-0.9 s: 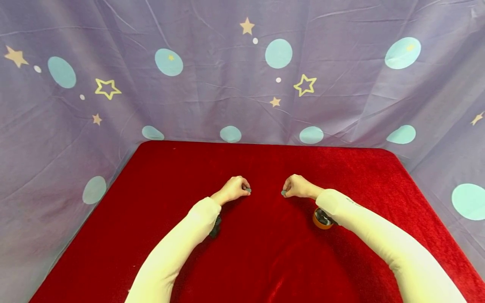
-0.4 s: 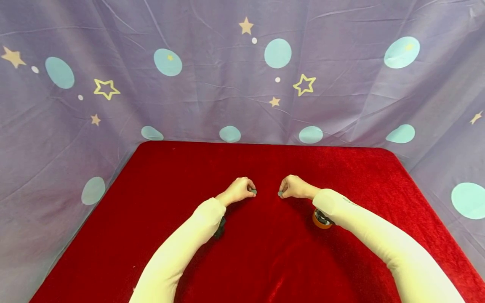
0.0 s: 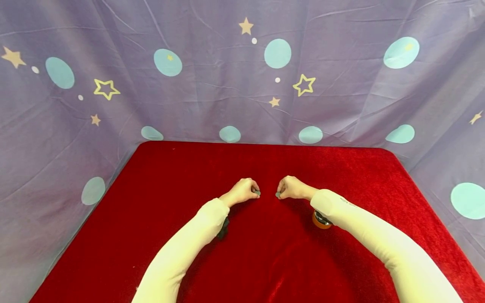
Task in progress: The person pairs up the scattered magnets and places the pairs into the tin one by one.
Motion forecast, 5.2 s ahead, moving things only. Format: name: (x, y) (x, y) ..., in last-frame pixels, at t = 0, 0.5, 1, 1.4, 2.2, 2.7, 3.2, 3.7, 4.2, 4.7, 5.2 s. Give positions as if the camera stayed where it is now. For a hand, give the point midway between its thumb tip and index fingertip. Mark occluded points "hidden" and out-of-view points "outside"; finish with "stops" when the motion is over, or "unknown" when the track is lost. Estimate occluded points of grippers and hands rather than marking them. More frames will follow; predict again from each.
small dark grey round magnet: (258, 193) (263, 195) (266, 196) (267, 197) stops
left hand: (253, 193) (259, 196) (262, 197) (263, 198) (264, 198) (266, 197) (268, 197) stops
right hand: (274, 196) (271, 197) (269, 198) (268, 199) (274, 198) (283, 200) (300, 203) (313, 208) (321, 210) (323, 213) (322, 215)

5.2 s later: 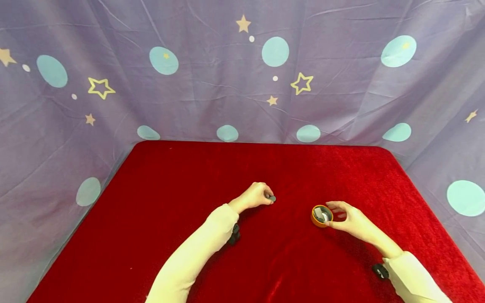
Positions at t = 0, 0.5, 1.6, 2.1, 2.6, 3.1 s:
small dark grey round magnet: (268, 197) (274, 200) (296, 205) (306, 208) (310, 210) (316, 210)
small dark grey round magnet: (273, 199) (279, 201) (301, 207) (310, 210) (316, 211) (321, 211)
left hand: (267, 200) (273, 203) (295, 209) (305, 211) (309, 213) (315, 213)

